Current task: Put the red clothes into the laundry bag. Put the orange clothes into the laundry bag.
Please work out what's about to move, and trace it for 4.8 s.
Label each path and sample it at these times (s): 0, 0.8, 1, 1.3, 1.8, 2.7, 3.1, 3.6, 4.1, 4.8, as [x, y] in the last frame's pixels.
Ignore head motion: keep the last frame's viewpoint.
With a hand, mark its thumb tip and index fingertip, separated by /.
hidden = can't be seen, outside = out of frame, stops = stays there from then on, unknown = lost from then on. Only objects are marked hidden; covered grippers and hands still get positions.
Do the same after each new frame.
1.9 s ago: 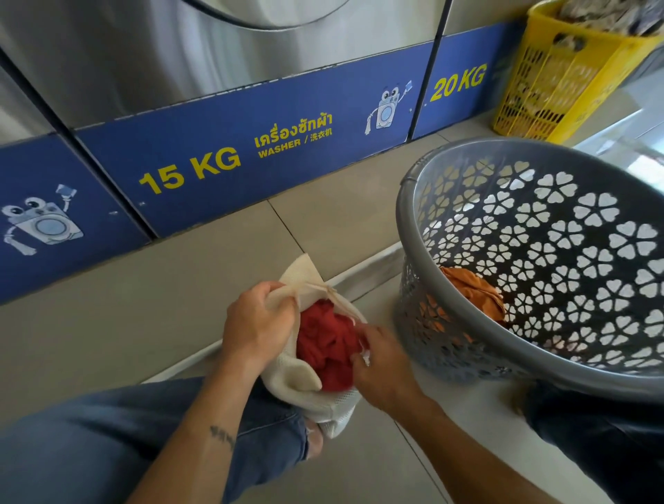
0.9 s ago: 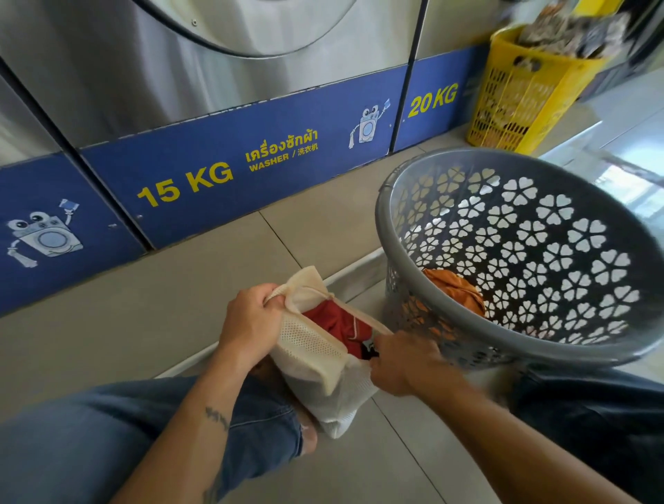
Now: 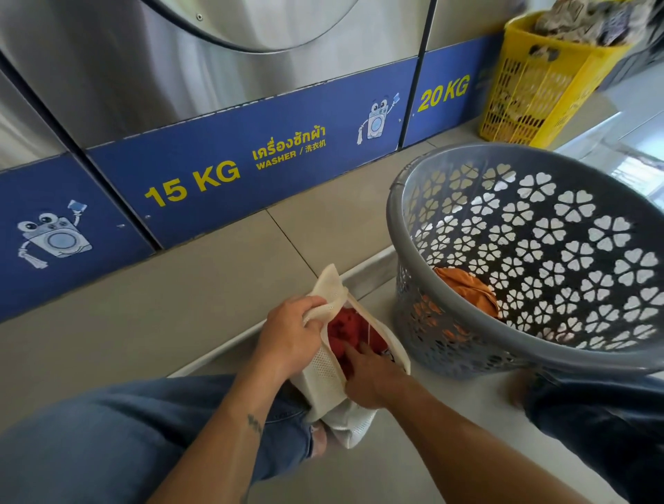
white mesh laundry bag: [337, 369] [344, 381] [356, 374] [371, 354] [374, 335] [364, 351] [363, 366] [355, 385] [336, 392] [332, 387]
red garment: [351, 335] [371, 341] stops
orange garment: [465, 293] [465, 293] [465, 293] [465, 293] [445, 309] [465, 309] [487, 276] [407, 288] [418, 296] [387, 324]
left hand: [318, 317]/[324, 297] [304, 323]/[309, 294] [313, 308]/[318, 280] [346, 282]/[343, 258] [364, 281]/[363, 256] [360, 292]/[360, 266] [342, 303]/[349, 275] [312, 310]/[321, 302] [294, 316]/[313, 290] [298, 313]/[319, 286]
right hand: [344, 382]/[337, 338] [394, 362]/[366, 294] [448, 278]/[424, 219] [458, 272]/[444, 224] [444, 323]/[417, 286] [462, 301]/[445, 287] [504, 272]/[500, 254] [428, 330]/[396, 279] [335, 354]/[340, 315] [413, 305]/[404, 281]

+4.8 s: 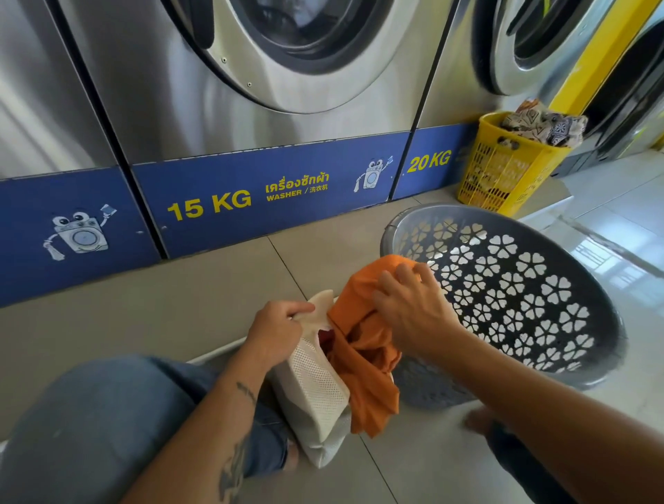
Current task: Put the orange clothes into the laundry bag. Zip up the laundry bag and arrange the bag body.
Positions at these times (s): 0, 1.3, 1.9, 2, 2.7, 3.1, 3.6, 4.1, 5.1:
white mesh laundry bag: [314, 390] [308, 379] [323, 372] [321, 372] [308, 379] [305, 363] [321, 377] [314, 383] [308, 392]
orange garment: [367, 338] [321, 359] [331, 361] [331, 359] [319, 344] [316, 339] [330, 353] [324, 363] [329, 400]
left hand: [293, 321]/[313, 301] [308, 325]/[301, 301] [294, 311]/[304, 293] [295, 312]/[300, 296] [288, 336]/[294, 298] [289, 317]/[287, 283] [295, 322]/[300, 291] [290, 334]/[299, 310] [310, 316]/[322, 292]
right hand: [390, 324]/[384, 304] [307, 376]/[305, 340] [328, 359]/[330, 325] [334, 361]/[336, 327] [313, 384]/[315, 362] [302, 380]/[301, 358] [342, 431]/[324, 394] [304, 422]/[300, 378] [323, 328]/[313, 327]

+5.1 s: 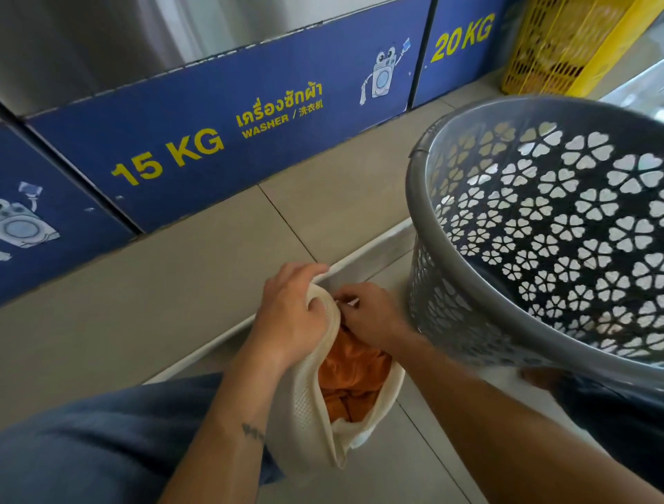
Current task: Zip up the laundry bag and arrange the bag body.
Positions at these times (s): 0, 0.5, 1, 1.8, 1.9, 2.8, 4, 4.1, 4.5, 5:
white mesh laundry bag: [327, 390] [341, 410] [328, 389] [328, 380] [329, 381] [392, 458] [384, 429] [384, 428] [379, 432] [379, 432]
left hand: [316, 296]/[328, 261] [339, 328]/[345, 326] [275, 310]/[286, 310] [317, 321]/[333, 325] [323, 319]/[337, 323] [380, 378]/[384, 386] [361, 371]/[365, 355] [359, 370]/[363, 355] [364, 369]/[367, 356] [361, 370]/[366, 360]
right hand: [337, 301]/[325, 301] [352, 328]/[354, 335] [390, 357]/[389, 372] [378, 399]/[366, 408] [384, 397]/[377, 408] [395, 409]/[389, 408] [355, 412]/[355, 414] [356, 412]/[355, 412] [371, 416]/[362, 408] [369, 402]/[361, 402]

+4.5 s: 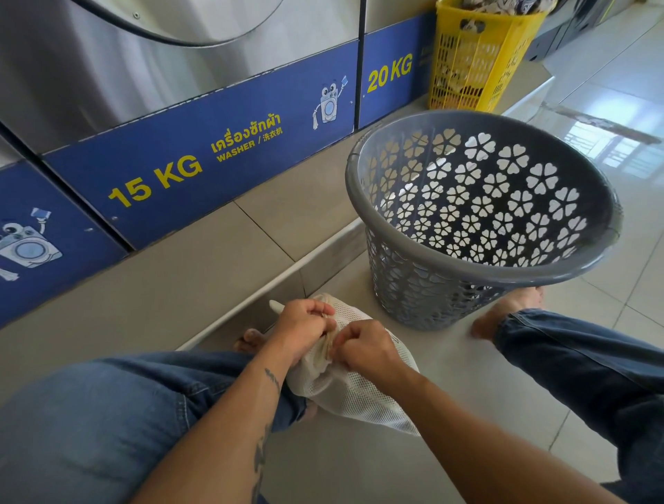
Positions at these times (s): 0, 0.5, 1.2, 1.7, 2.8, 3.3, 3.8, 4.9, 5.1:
white mesh laundry bag: [349, 369] [348, 368] [351, 365] [348, 368] [352, 359] [352, 359] [354, 354] [365, 353] [364, 355]
left hand: [333, 325]/[334, 315] [331, 326]/[334, 318] [330, 321]/[332, 317] [332, 320]/[333, 314] [327, 319]/[331, 315] [323, 308]/[328, 305] [316, 331]/[314, 312] [329, 320]/[331, 300] [329, 321]/[329, 301]
right hand: [340, 355]/[333, 351] [337, 345]/[332, 346] [333, 346]/[329, 346] [333, 357]/[330, 353] [329, 373]/[323, 353] [331, 367]/[322, 346] [332, 366]/[330, 367] [327, 344]/[331, 356] [328, 347]/[330, 357]

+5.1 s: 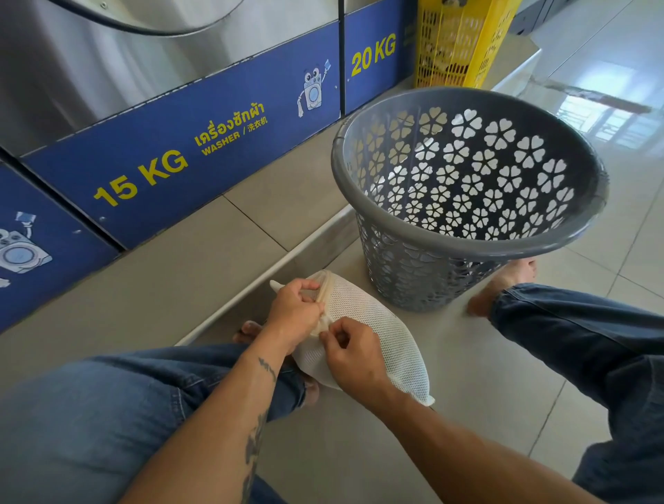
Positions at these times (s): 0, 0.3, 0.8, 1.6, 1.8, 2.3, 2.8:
white mesh laundry bag: [360, 338] [357, 336] [353, 342] [334, 328] [299, 302] [146, 227] [147, 248]
left hand: [323, 307]/[323, 287] [314, 304]/[321, 284] [346, 324]/[330, 280] [301, 325]/[291, 283] [254, 304]/[231, 251] [75, 244]/[10, 180] [131, 270]/[78, 225]
right hand: [324, 333]/[326, 342] [317, 356]/[316, 364] [378, 319]/[393, 298] [343, 328]/[358, 291] [314, 299]/[335, 249] [167, 203]/[170, 143] [174, 227]/[173, 202]

